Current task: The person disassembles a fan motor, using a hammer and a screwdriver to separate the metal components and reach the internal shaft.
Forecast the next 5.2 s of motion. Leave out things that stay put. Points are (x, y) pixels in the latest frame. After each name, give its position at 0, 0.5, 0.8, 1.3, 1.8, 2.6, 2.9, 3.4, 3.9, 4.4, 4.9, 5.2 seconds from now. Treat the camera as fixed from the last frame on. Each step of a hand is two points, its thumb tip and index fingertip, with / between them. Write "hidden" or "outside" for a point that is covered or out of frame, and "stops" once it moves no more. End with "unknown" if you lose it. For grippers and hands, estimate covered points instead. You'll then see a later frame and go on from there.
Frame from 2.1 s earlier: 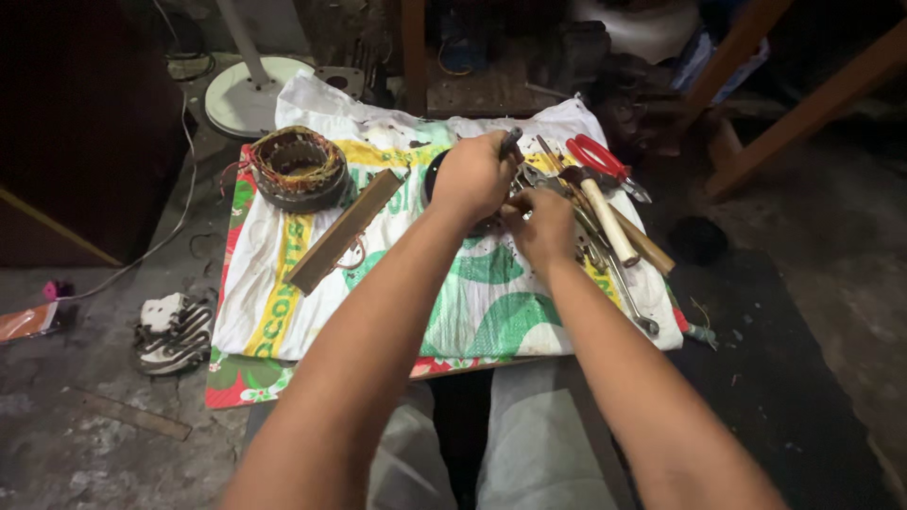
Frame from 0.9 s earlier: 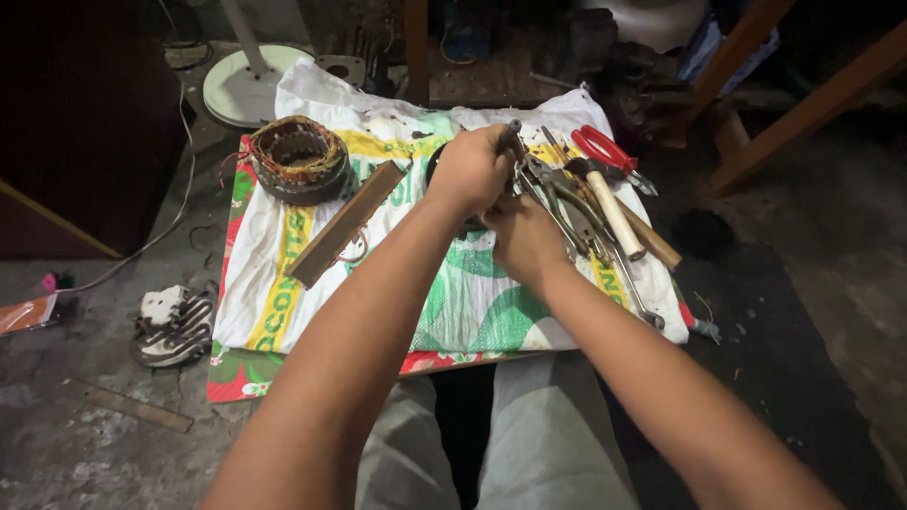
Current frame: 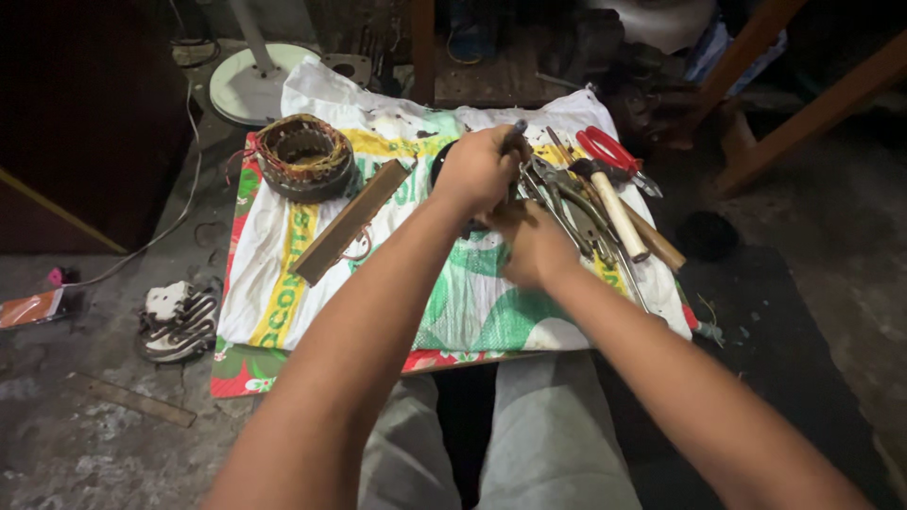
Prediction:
dark brown sandpaper strip: (502, 214) (507, 213) (510, 212) (471, 243) (504, 227) (555, 201) (553, 201) (548, 203) stops
left hand: (514, 158)/(523, 156) (513, 160)/(523, 161) (513, 161)/(522, 161) (513, 158)/(519, 153) (519, 158)/(521, 131) (482, 156)/(490, 144) (489, 159)/(494, 159) (498, 162)/(502, 159) (502, 170)/(501, 160) (506, 172)/(506, 161) (516, 168)/(513, 160) (524, 173)/(520, 157)
right hand: (513, 259)/(485, 211) (509, 245)/(488, 216) (538, 249)/(505, 219) (473, 238)/(465, 223) (487, 243)/(491, 229) (556, 211)/(549, 194) (549, 209)/(543, 191) (540, 205)/(533, 194) (536, 208)/(533, 197) (540, 210)/(534, 197) (550, 203)/(543, 189) (544, 209)/(541, 190)

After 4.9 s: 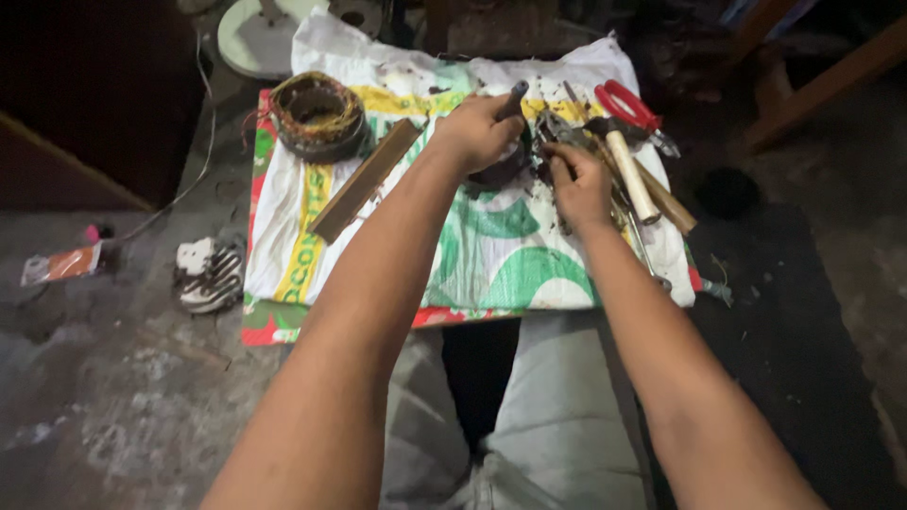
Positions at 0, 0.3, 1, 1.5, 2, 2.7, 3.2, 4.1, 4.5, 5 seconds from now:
dark brown sandpaper strip: (556, 162) (552, 164) (556, 161) (554, 163) (507, 181) (521, 173) (531, 171) hidden hidden (512, 168)
left hand: (519, 124)/(517, 115) (527, 128)/(524, 112) (510, 116)/(491, 105) (517, 110)/(507, 108) (522, 123)/(507, 100) (526, 128)/(514, 106) (529, 132)/(520, 107) (539, 132)/(530, 109) (536, 125)/(522, 104) (523, 112)/(468, 72)
right hand: (554, 160)/(547, 145) (547, 166)/(545, 146) (547, 163)/(548, 148) (545, 163)/(544, 139) (497, 203)/(493, 172) (533, 206)/(517, 170) (551, 187)/(537, 179) (443, 193)/(439, 161) (508, 218)/(506, 198) (528, 207)/(512, 179)

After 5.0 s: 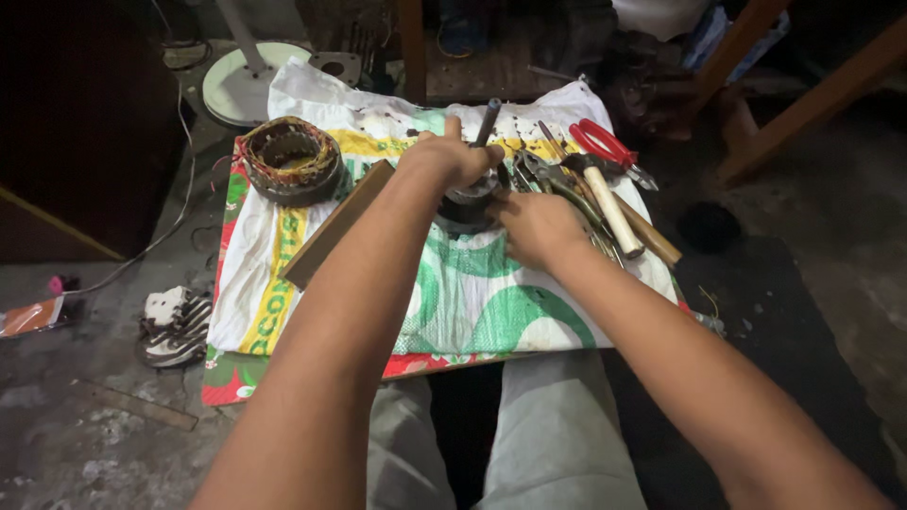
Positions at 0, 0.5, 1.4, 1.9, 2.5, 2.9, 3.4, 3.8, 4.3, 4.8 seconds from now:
fan rotor with shaft and black housing: (469, 190) (480, 190) (475, 184) (477, 189) (479, 190) (474, 192) (474, 199) (474, 195) (461, 168) (468, 171)
dark brown sandpaper strip: (496, 207) (512, 201) (484, 217) (475, 216) (496, 214) (494, 213) (543, 205) (542, 207) stops
left hand: (504, 151)/(448, 115) (518, 169)/(463, 139) (510, 170)/(473, 142) (516, 165)/(468, 142) (518, 164)/(461, 136) (513, 156)/(457, 135) (512, 175)/(444, 138) (511, 177)/(456, 153) (495, 142)/(427, 127) (513, 189)/(448, 123)
right hand: (514, 246)/(496, 218) (541, 232)/(520, 212) (514, 257)/(481, 220) (500, 260)/(477, 222) (525, 240)/(499, 216) (519, 228)/(499, 203) (550, 208)/(532, 189) (545, 210)/(531, 194) stops

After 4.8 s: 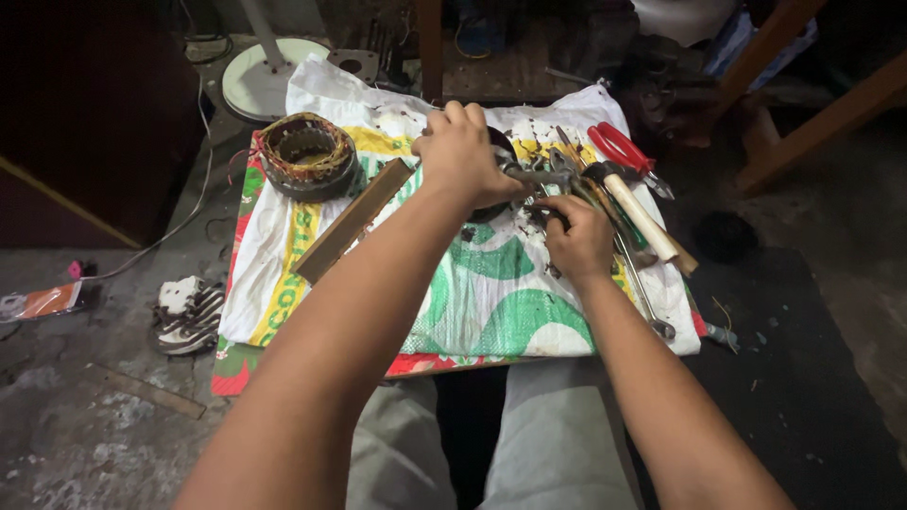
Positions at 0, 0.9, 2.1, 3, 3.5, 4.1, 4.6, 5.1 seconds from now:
fan rotor with shaft and black housing: (482, 174) (485, 183) (473, 190) (488, 187) (486, 185) (488, 181) (461, 178) (471, 180)
left hand: (527, 194)/(463, 125) (498, 237)/(491, 139) (477, 145)/(493, 129) (485, 150)/(458, 150) (481, 148)/(461, 148) (487, 146)/(467, 138) (480, 191)/(457, 183) (442, 202)/(476, 152)
right hand: (554, 218)/(540, 202) (555, 223)/(539, 203) (547, 224)/(544, 201) (543, 223)/(541, 204) (535, 228)/(533, 214) stops

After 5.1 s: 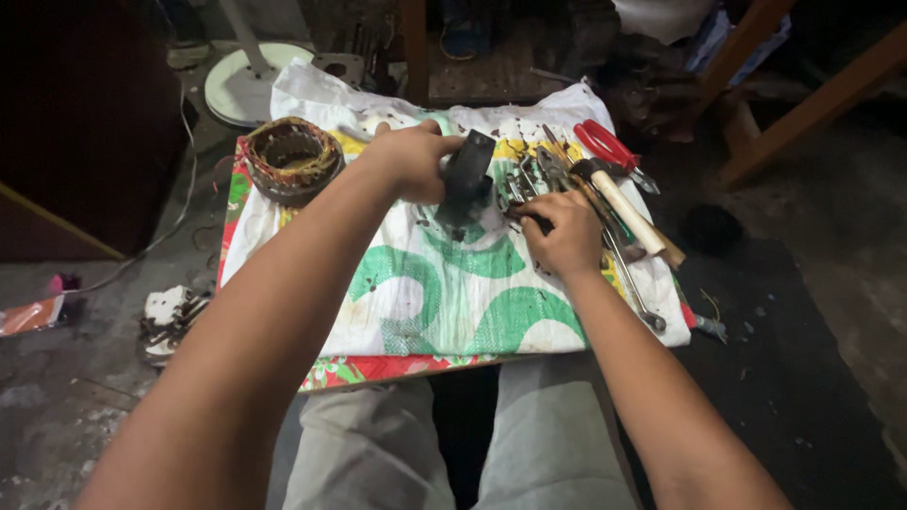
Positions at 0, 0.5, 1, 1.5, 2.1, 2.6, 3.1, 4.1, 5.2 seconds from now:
fan rotor with shaft and black housing: (461, 176) (472, 181) (465, 175) (485, 173) (486, 172) (489, 169) (489, 171) (491, 167) (501, 166)
hammer with white handle: (621, 205) (621, 205) (621, 205) (621, 205) (605, 179) (617, 154) (526, 177) (562, 141) (516, 147)
left hand: (432, 198)/(465, 148) (461, 230)/(452, 206) (447, 211)/(440, 163) (489, 213)/(467, 161) (487, 221)/(461, 172) (489, 215)/(462, 170) (486, 213)/(459, 173) (481, 212)/(463, 175) (492, 210)/(480, 170)
right hand: (525, 221)/(524, 211) (528, 218)/(528, 207) (528, 216)/(530, 207) (532, 215)/(533, 204) (592, 192)/(599, 167) (623, 168)/(636, 168) (556, 195)/(587, 186) (593, 161)/(611, 142) (544, 164)/(579, 153)

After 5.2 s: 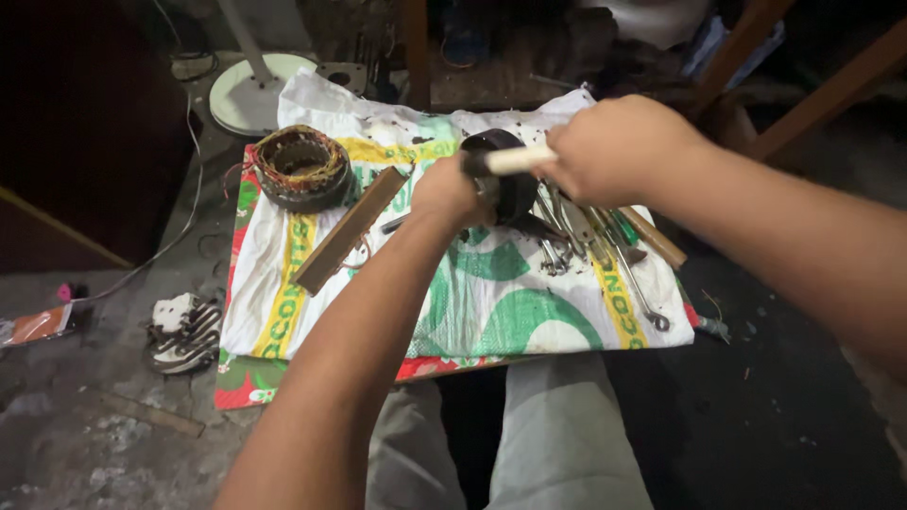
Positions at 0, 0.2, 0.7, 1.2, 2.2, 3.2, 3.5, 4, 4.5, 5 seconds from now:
hammer with white handle: (516, 160) (490, 159) (491, 129) (506, 174) (507, 164) (512, 157) (515, 159) (522, 171) (513, 169) (513, 171)
right hand: (542, 176)/(575, 165) (528, 178)/(562, 157) (529, 148)/(557, 134) (532, 188)/(568, 172) (529, 179)/(572, 161) (534, 172)/(577, 165) (532, 175)/(576, 160) (539, 191)/(579, 179) stops

